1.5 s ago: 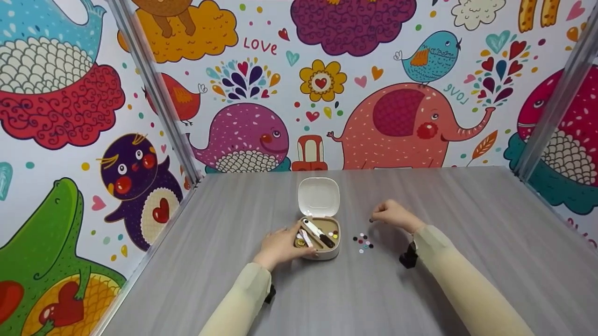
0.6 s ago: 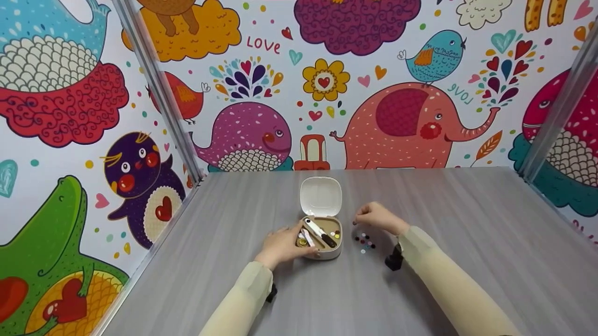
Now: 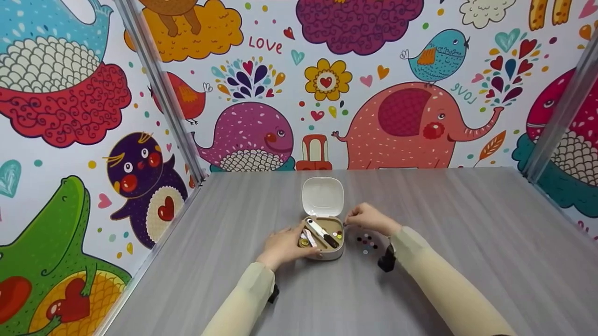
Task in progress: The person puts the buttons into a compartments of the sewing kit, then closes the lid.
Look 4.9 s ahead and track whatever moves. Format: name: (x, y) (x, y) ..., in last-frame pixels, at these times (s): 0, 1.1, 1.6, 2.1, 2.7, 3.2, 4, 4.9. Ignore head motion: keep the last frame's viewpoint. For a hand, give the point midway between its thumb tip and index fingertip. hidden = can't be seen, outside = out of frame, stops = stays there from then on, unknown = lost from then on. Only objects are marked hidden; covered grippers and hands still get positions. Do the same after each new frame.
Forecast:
dark brown button: (346, 224) (335, 227) (333, 228) stops
dark maroon button: (371, 243) (371, 243) (371, 243) (371, 243) (371, 243) (371, 243) (372, 241) (378, 227)
right hand: (346, 228) (335, 232) (333, 234) (344, 227) (368, 235) (367, 240) (371, 242) (379, 231)

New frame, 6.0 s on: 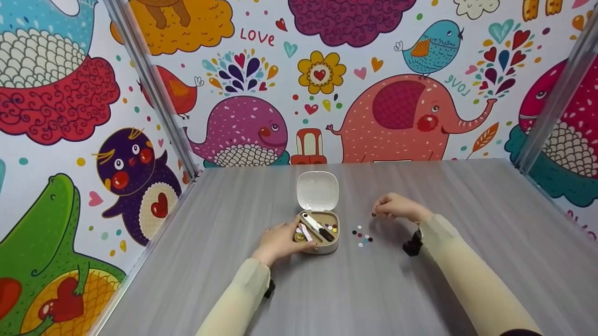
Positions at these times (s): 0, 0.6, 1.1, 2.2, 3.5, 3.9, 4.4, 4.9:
dark maroon button: (374, 215) (364, 218) (355, 218) (339, 217) (332, 219) stops
right hand: (374, 218) (364, 221) (355, 221) (339, 223) (331, 226) stops

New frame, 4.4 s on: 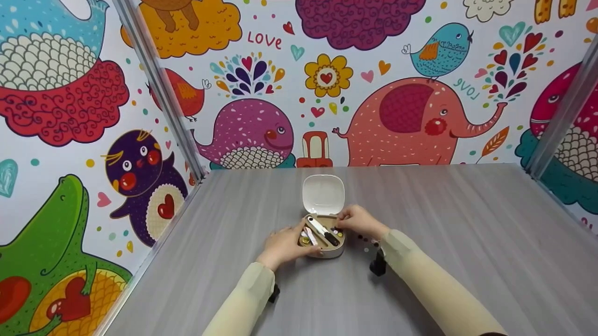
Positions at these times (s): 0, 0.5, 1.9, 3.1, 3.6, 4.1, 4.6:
black button: (377, 245) (377, 245) (376, 245) (379, 241) (382, 241) (381, 234) (377, 219)
right hand: (336, 230) (337, 230) (378, 246) (378, 243) (382, 245) (384, 237) (377, 223)

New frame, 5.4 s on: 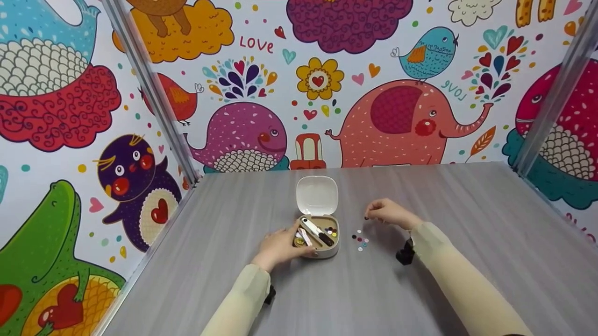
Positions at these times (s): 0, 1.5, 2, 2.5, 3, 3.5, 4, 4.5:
black button: (365, 218) (340, 220) (335, 221) (334, 224) stops
right hand: (366, 221) (340, 223) (336, 226) (333, 228) (333, 229) (350, 225) (359, 233) (359, 235)

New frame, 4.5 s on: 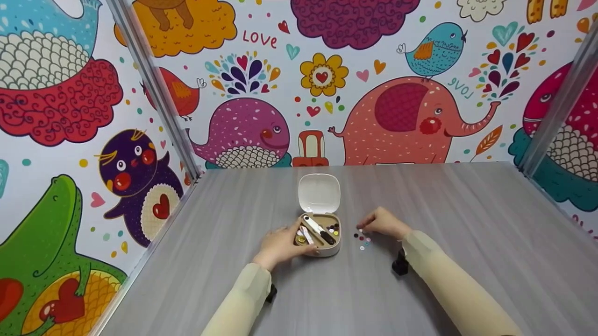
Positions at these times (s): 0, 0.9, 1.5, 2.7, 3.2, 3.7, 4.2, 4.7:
white button: (360, 231) (365, 231) (367, 226) (366, 220) (354, 218) (341, 219) (332, 221) (328, 224)
right hand: (361, 234) (365, 236) (368, 230) (367, 223) (354, 221) (340, 223) (333, 223) (330, 224)

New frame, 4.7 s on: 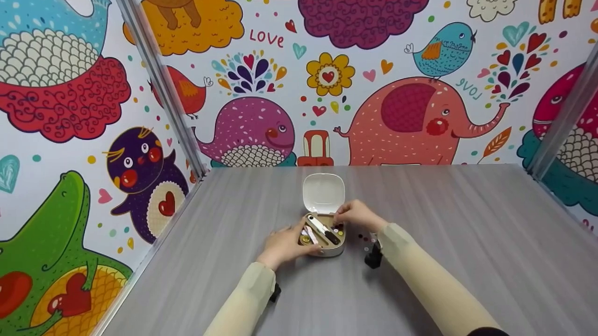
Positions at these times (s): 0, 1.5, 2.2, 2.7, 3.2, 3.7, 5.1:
right hand: (334, 225) (331, 227) (367, 231) (373, 239) (372, 240) (372, 241) (374, 245)

